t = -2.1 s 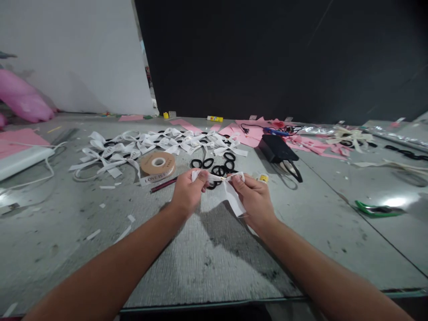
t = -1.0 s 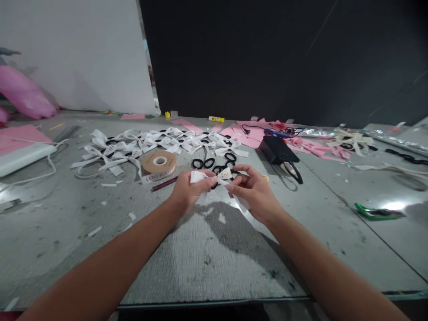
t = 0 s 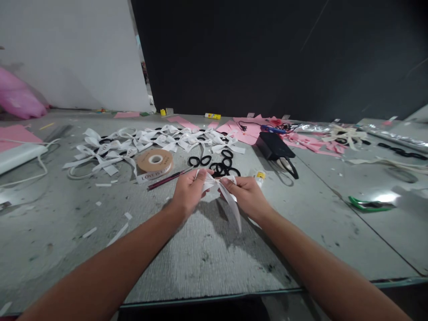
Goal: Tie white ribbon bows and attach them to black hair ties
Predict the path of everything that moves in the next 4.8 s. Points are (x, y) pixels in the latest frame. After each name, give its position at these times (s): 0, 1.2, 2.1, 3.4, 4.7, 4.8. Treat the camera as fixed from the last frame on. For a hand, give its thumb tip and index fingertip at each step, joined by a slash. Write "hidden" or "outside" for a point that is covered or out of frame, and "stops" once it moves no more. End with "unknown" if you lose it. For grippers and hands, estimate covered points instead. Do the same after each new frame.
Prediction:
white ribbon bow with gold lettering: (218, 182) (221, 181) (221, 180) (233, 185) (217, 178) (218, 179)
left hand: (210, 167)/(213, 174) (222, 179)/(219, 181) (222, 175)/(221, 178) (233, 183)/(215, 201) (205, 165)/(210, 172) (207, 165)/(212, 173)
right hand: (220, 179)/(227, 198) (225, 175)/(224, 184) (224, 177)/(223, 179) (232, 170)/(243, 185) (226, 174)/(225, 176) (227, 172)/(225, 173)

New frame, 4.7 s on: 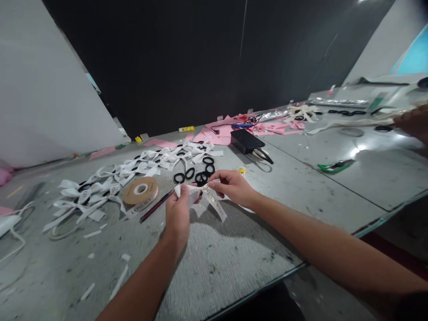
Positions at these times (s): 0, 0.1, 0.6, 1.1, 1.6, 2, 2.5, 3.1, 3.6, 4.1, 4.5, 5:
white ribbon bow with gold lettering: (202, 191) (202, 191) (203, 192) (202, 189) (205, 186) (206, 187) (202, 191) (199, 194) (201, 190) (203, 190) (193, 187) (199, 188)
left hand: (187, 183)/(195, 187) (188, 182)/(196, 187) (185, 182)/(194, 186) (204, 190)/(203, 188) (199, 187)/(202, 180) (194, 187)/(198, 176) (207, 192)/(205, 192) (203, 188)/(202, 194) (207, 193)/(202, 191) (209, 193)/(210, 190) (198, 186)/(201, 189) (203, 189)/(206, 190)
right hand: (208, 185)/(209, 186) (208, 183)/(207, 183) (206, 187)/(208, 191) (207, 190)/(204, 188) (205, 189)/(202, 192) (204, 189)/(206, 189) (210, 198)/(212, 200) (206, 194)/(197, 192) (207, 190)/(203, 191) (209, 182)/(209, 187) (201, 197)/(196, 196) (202, 191)/(202, 190)

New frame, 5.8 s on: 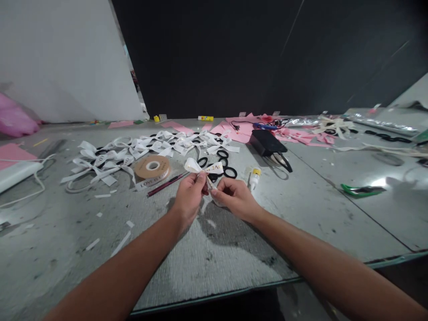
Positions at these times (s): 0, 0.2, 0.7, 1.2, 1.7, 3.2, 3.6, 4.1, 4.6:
white ribbon bow with gold lettering: (205, 173) (210, 174) (214, 178) (214, 179) (216, 179) (223, 183) (220, 186) (218, 179) (214, 182)
left hand: (207, 170)/(207, 181) (214, 176)/(212, 185) (209, 170)/(211, 182) (206, 166)/(212, 176) (225, 180)/(225, 181) (221, 182)/(210, 196) (220, 183)/(215, 196) (217, 178)/(218, 182) (208, 174)/(212, 173)
right hand: (211, 191)/(221, 197) (213, 182)/(215, 184) (216, 176)/(208, 180) (216, 176)/(210, 189) (215, 179)/(216, 181) (224, 174)/(221, 184) (227, 172)/(221, 180) (219, 176)/(216, 182) (215, 180)/(218, 168)

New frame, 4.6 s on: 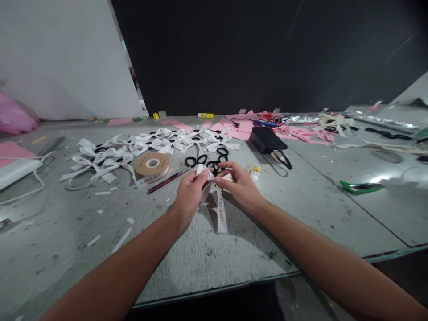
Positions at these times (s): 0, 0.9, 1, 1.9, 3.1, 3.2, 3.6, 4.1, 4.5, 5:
white ribbon bow with gold lettering: (214, 179) (220, 176) (220, 176) (215, 173) (206, 190) (206, 189) (200, 202) stops
black hair tie: hidden hidden hidden hidden hidden hidden (206, 179) (205, 173) (216, 166) (246, 187)
left hand: (208, 171)/(212, 170) (221, 183)/(222, 186) (222, 186)/(223, 191) (223, 184)/(214, 197) (175, 157)/(178, 158) (177, 165)/(178, 162) (199, 176)/(201, 177) (205, 180)/(204, 182) (213, 164)/(210, 169) (238, 182)/(234, 184)
right hand: (215, 177)/(218, 165) (220, 173)/(226, 168) (220, 172)/(226, 168) (219, 175)/(222, 162) (208, 194)/(210, 172) (210, 192)/(210, 173) (212, 189)/(210, 183) (255, 155)/(255, 158) (257, 171)/(253, 161) (248, 192)/(248, 198)

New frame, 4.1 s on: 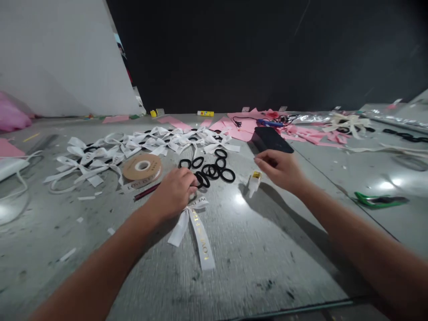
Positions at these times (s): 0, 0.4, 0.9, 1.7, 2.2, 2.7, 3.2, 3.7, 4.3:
black hair tie: (197, 181) (209, 174) (242, 204) (236, 206) (245, 211) (231, 198) (234, 205) (240, 210) (212, 193)
left hand: (197, 188)/(196, 191) (205, 172)/(203, 178) (231, 198)/(228, 197) (236, 213)/(237, 204) (245, 210)/(242, 223) (218, 190)/(213, 203) (222, 190)/(216, 210) (237, 202)/(236, 211) (191, 173)/(177, 184)
right hand: (257, 161)/(257, 164) (257, 180)/(253, 168) (244, 210)/(244, 215) (256, 208)/(252, 217) (242, 219)/(246, 224) (258, 195)/(253, 208) (253, 200)/(253, 213) (251, 211)/(245, 224) (246, 195)/(255, 209)

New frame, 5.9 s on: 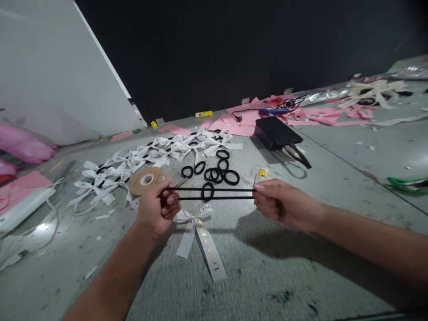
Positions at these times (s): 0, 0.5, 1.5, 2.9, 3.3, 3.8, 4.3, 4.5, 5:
black hair tie: (211, 193) (236, 208) (237, 219) (234, 214) stops
small white glue bottle with yellow label: (261, 177) (261, 177) (261, 178) (248, 198) (247, 198) (273, 173) (272, 164) (266, 168) (248, 198)
left hand: (177, 178)/(167, 196) (230, 206)/(229, 215) (236, 240)/(238, 217) (216, 212)/(219, 212) (210, 205)/(212, 207) stops
right hand: (253, 185)/(272, 200) (249, 205)/(243, 214) (250, 177)/(258, 167) (248, 194)/(245, 193) (245, 193)/(247, 196) (255, 179)/(262, 174) (254, 176)/(255, 170) (252, 177)/(253, 173) (250, 201)/(243, 199)

